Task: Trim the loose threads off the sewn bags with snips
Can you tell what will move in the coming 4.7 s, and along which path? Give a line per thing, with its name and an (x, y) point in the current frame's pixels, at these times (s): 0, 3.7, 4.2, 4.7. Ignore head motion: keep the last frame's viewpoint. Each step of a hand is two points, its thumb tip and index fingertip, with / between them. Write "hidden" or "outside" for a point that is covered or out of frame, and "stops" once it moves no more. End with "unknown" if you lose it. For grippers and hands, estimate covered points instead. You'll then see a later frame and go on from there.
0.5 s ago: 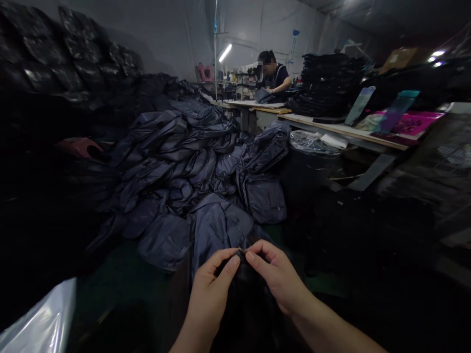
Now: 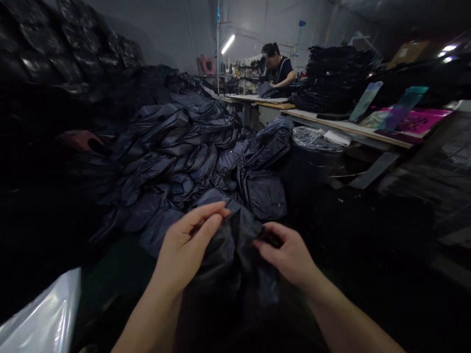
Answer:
black backpack with grey-blue lining: (228, 270) (196, 239) (180, 276) (200, 277)
small dark thread snips: (271, 238) hidden hidden (303, 194)
right hand: (259, 242)/(259, 232) (318, 249)/(317, 232) (290, 274)/(274, 258) (272, 193)/(269, 197)

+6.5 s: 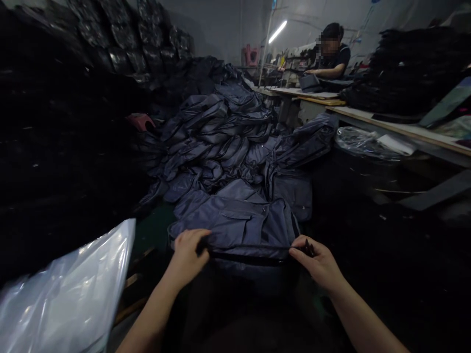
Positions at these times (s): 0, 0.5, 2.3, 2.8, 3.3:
black backpack with grey-blue lining: (237, 240) (238, 241) (215, 228) (218, 231) (228, 224)
small dark thread snips: (308, 249) hidden hidden hidden (307, 171)
left hand: (205, 249)/(211, 234) (273, 261)/(275, 259) unknown
right hand: (290, 249)/(294, 254) (289, 267)/(289, 248) (234, 190)/(228, 188) (225, 192)/(225, 189) (293, 173)/(290, 180)

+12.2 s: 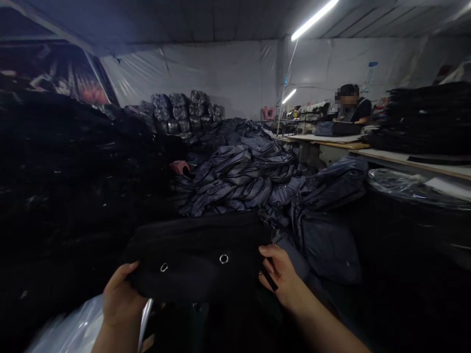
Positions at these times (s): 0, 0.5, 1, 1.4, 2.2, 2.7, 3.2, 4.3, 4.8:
black backpack with grey-blue lining: (199, 275) (214, 265) (217, 271) (212, 294) (230, 306) (235, 312) (249, 312) (260, 310) (262, 311)
small dark thread snips: (269, 277) (281, 247) (281, 232) (279, 246) hidden hidden (334, 270) (360, 261) (359, 310)
left hand: (141, 265)/(145, 248) (149, 264)/(160, 258) (163, 237)/(159, 232) (162, 247)/(164, 255) (175, 278)/(190, 282) (195, 287)/(209, 292) (229, 309)/(240, 293) (249, 304)/(257, 293) unknown
right hand: (260, 249)/(274, 270) (277, 223)/(288, 241) (266, 240)/(274, 238) (266, 246)/(267, 249) (274, 254)/(265, 260) (281, 254)/(274, 257) (314, 267)/(315, 261) (343, 261)/(342, 261) (333, 316)/(321, 279)

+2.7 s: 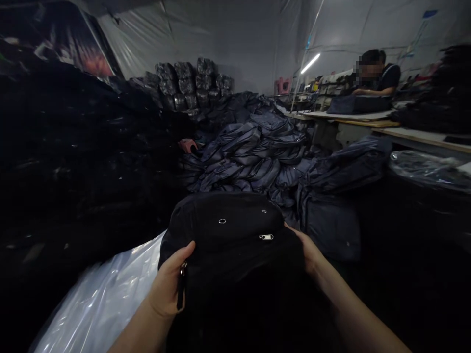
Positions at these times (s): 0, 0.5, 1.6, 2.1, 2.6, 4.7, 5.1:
black backpack with grey-blue lining: (235, 270) (248, 271) (259, 270) (260, 270) (262, 269) (214, 275) (216, 284)
small dark thread snips: hidden (334, 243) (364, 236) (355, 275) (337, 277) hidden (348, 228)
left hand: (199, 246)/(212, 251) (230, 267)/(241, 256) (248, 264)/(256, 256) unknown
right hand: (283, 226)/(275, 229) (314, 239)/(316, 234) (345, 235)/(344, 235) (327, 279)/(321, 247) (312, 292)/(310, 268) (379, 270)/(364, 225) (306, 264)/(326, 241)

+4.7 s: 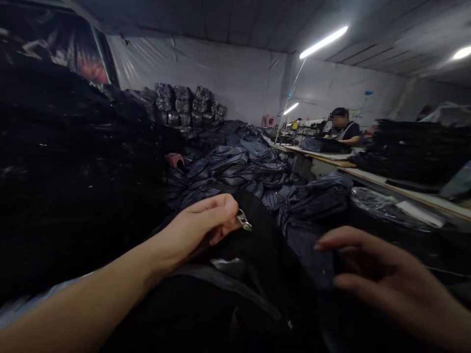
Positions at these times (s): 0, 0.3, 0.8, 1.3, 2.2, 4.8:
black backpack with grey-blue lining: (221, 279) (219, 290) (283, 279) (283, 282) (258, 290) (259, 276)
small dark thread snips: hidden (316, 245) (442, 285) (375, 251) (309, 216) (300, 250)
left hand: (238, 202)/(226, 221) (271, 208)/(255, 225) (206, 211)/(202, 222) (204, 187)/(205, 205) (174, 306)/(163, 333) (234, 295)/(238, 278)
right hand: (339, 280)/(328, 245) (288, 273)/(303, 256) (391, 288)/(414, 298) unknown

